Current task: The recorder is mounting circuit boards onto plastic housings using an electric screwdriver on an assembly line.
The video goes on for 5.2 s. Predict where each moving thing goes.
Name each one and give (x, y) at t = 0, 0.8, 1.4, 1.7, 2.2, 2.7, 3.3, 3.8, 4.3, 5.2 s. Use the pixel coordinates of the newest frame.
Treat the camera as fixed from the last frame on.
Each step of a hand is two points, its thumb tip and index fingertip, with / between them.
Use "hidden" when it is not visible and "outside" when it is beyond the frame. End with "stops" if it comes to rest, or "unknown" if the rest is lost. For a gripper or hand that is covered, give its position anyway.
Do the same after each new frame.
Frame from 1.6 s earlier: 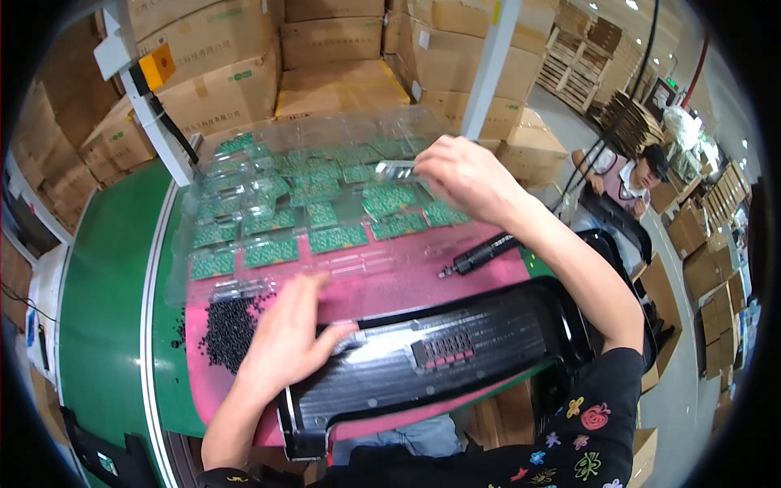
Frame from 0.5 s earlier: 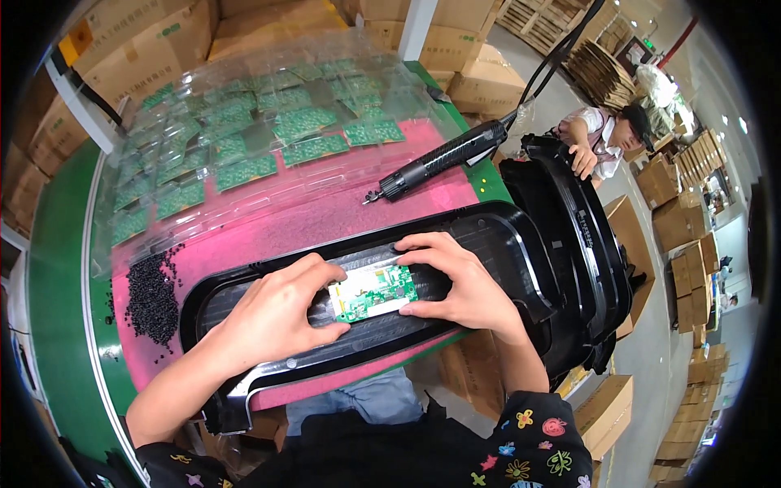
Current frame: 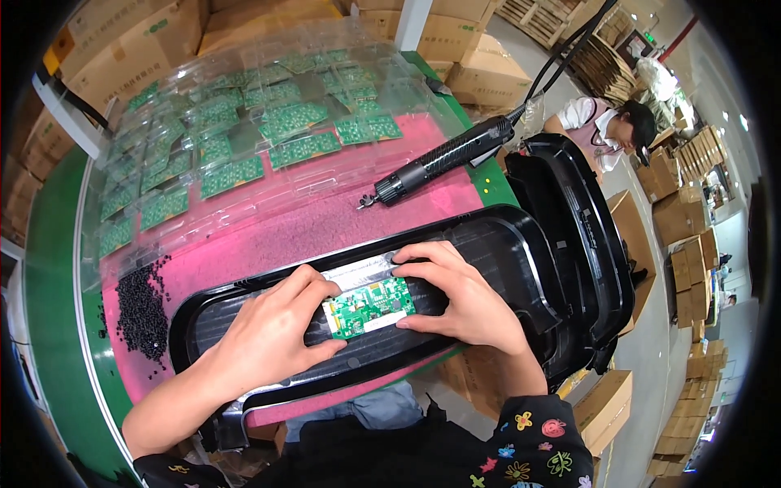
black electric screwdriver: (442, 160) (443, 156) (394, 222) (443, 306) outside outside outside (497, 264) (477, 239) outside
left hand: (336, 344)/(334, 296) (332, 346)/(328, 285) (319, 326)/(300, 296) (328, 341)/(310, 336) (335, 353)/(335, 339) (334, 353)/(329, 339) (332, 338)/(309, 335) (324, 344)/(319, 331) (319, 355)/(309, 347) (336, 346)/(324, 332)
right hand: (407, 323)/(398, 274) (478, 113)/(494, 98) (499, 129)/(439, 126) (550, 196)/(464, 149) outside/(630, 387) outside/(574, 397) (605, 443)/(581, 306) (479, 256)/(480, 199) (444, 253)/(439, 198) outside/(521, 375)

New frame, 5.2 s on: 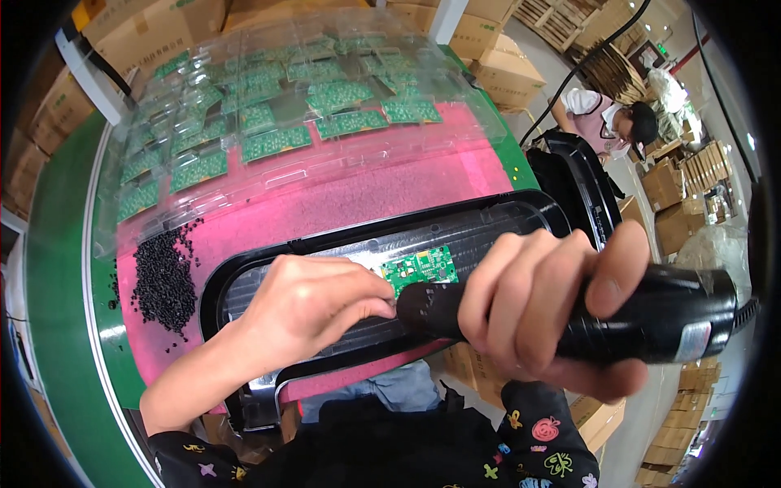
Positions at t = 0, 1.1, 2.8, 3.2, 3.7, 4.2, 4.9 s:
black electric screwdriver: (567, 312) (496, 197) (520, 290) (503, 280) (546, 311) (591, 304) (572, 241)
left hand: (389, 309)/(378, 295) (360, 283)/(351, 272) (368, 277)/(361, 267) (365, 280)/(358, 268) (375, 311)/(369, 298) (391, 321)/(396, 279) (365, 316)/(379, 277)
right hand: (635, 391)/(609, 275) (457, 228)/(412, 158) (476, 349)/(453, 239) (453, 345)/(426, 247) (610, 384)/(567, 249) (644, 356)/(610, 237) (577, 249)/(553, 196)

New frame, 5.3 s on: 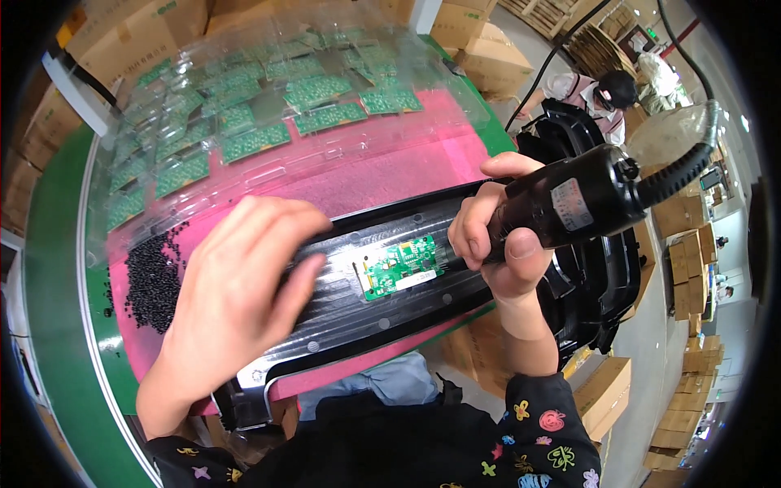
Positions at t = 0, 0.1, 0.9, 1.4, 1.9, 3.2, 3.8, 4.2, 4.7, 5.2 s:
green circuit board: (398, 267) (398, 267) (50, 229) hidden hidden (97, 461) stops
black plastic housing: (372, 290) (365, 287) (56, 127) (53, 330) (70, 371) (94, 446) stops
black electric screwdriver: (555, 205) (549, 190) (443, 144) stops
black plastic housing: (580, 132) (580, 132) (580, 132) (615, 197) (662, 129) (364, 326) (391, 302) (367, 300) stops
green circuit board: (153, 72) (153, 72) (153, 72) (153, 72) (153, 72) (149, 84) (100, 119) (236, 230) (391, 252) (379, 283)
left hand: (304, 264)/(310, 230) (276, 248)/(274, 216) (65, 375)/(52, 361) unknown
right hand: (512, 233)/(482, 160) (536, 197)/(493, 158) (646, 152)/(666, 150) (582, 203)/(587, 202) (623, 205)/(633, 215) (163, 86)/(163, 65) (123, 126)/(122, 123) (280, 287)/(234, 225) (438, 268)/(447, 197) (422, 296)/(413, 247)

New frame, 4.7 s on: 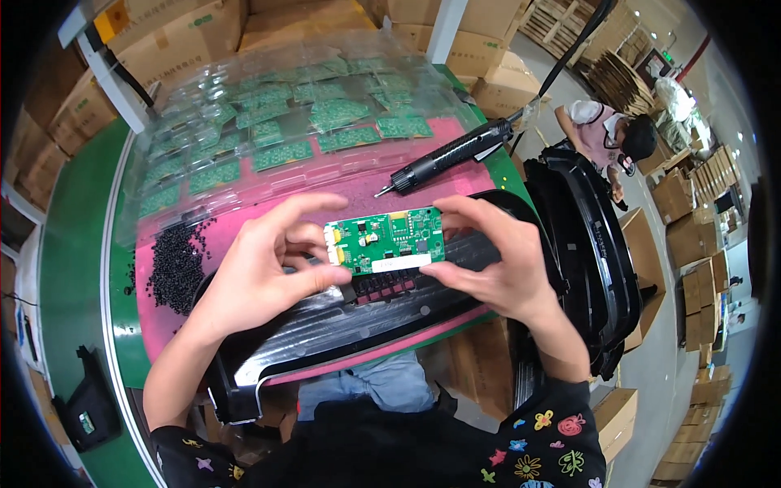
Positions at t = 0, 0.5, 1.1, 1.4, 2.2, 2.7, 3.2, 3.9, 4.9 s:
black electric screwdriver: (449, 156) (449, 156) (449, 156) (449, 156) (440, 130) (445, 159) (494, 207) (488, 262) (516, 196)
green circuit board: (384, 242) (380, 279) stops
left hand: (342, 272)/(344, 208) (351, 318)/(342, 273) (351, 317)/(347, 271) (355, 315)/(347, 264) (210, 247)/(209, 226) (271, 240)/(277, 226) (335, 261)/(344, 244) (335, 278)/(367, 221) (333, 279)/(322, 267)
right hand: (431, 267)/(438, 203) (420, 299)/(414, 253) (422, 299)/(414, 252) (425, 297)/(417, 245) (448, 102)/(476, 78) (501, 96)/(451, 93) (605, 169)/(531, 126) (658, 301)/(584, 207) (590, 214)/(492, 156)

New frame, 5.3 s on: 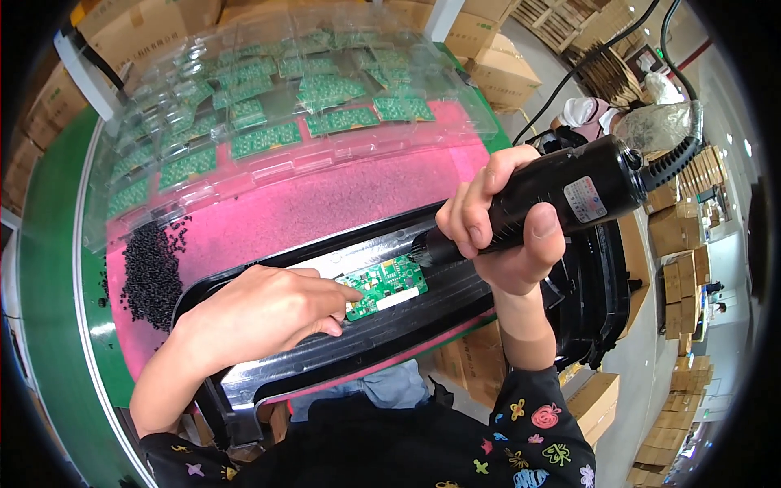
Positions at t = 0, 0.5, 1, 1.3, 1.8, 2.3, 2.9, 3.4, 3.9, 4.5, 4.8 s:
black electric screwdriver: (531, 205) (519, 180) (536, 352) (519, 363) (504, 362) (496, 366) (445, 244) (425, 232) (476, 362) (447, 314) (443, 327)
left hand: (338, 334)/(350, 303) (335, 330)/(347, 302) (357, 324)/(353, 304) (358, 318)/(355, 297) (353, 315)/(351, 293) (343, 304)/(348, 288) (326, 253)/(312, 255) (323, 268)/(321, 253) (352, 316)/(344, 294) (333, 256)/(303, 265) (325, 253)/(317, 250)
right hand: (555, 210)/(488, 178) (514, 196)/(451, 177) (683, 385)/(630, 311) (664, 409)/(620, 324) (656, 415)/(616, 323) (648, 427)/(595, 328) (438, 293)/(398, 208) (412, 290)/(362, 217) (650, 420)/(576, 309) (477, 394)/(400, 285) (403, 442)/(365, 338)

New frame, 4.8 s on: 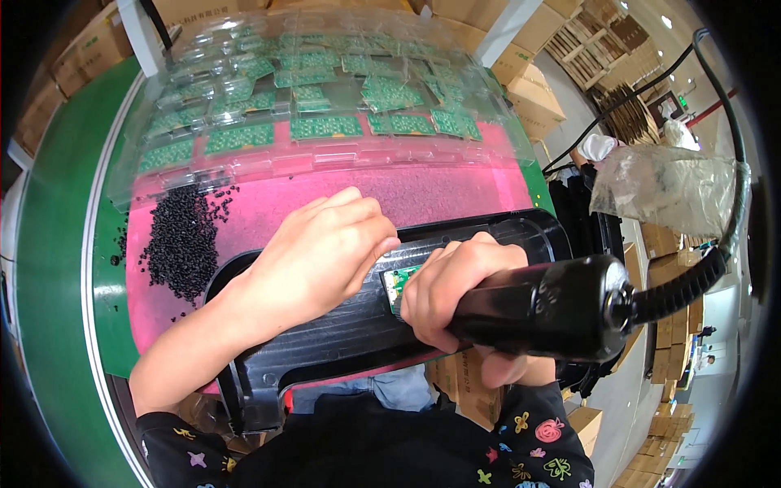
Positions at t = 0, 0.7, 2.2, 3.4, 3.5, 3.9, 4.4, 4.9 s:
black electric screwdriver: (525, 307) (578, 308) (581, 256) (496, 169) stops
black plastic housing: (388, 311) (388, 311) (418, 296) (43, 338) (43, 342) (39, 376) hidden hidden
green circuit board: (398, 288) (398, 288) (398, 288) (32, 322) (34, 331) hidden hidden hidden
clear plastic tray: (332, 93) (332, 93) (332, 93) (322, 84) (329, 84) (322, 77) (262, 43) outside
left hand: (385, 244)/(377, 240) (401, 302)/(400, 283) (354, 235)/(386, 211) (71, 415)/(65, 399) (69, 414)/(64, 398) (50, 405)/(54, 388) (102, 470)/(89, 452) (114, 480)/(100, 470)
right hand: (480, 412)/(445, 319) (665, 374)/(621, 292) (597, 294)/(530, 242) (428, 151)/(426, 105) (428, 153)/(426, 110) (433, 128)/(435, 103) (478, 54)/(472, 36) unknown

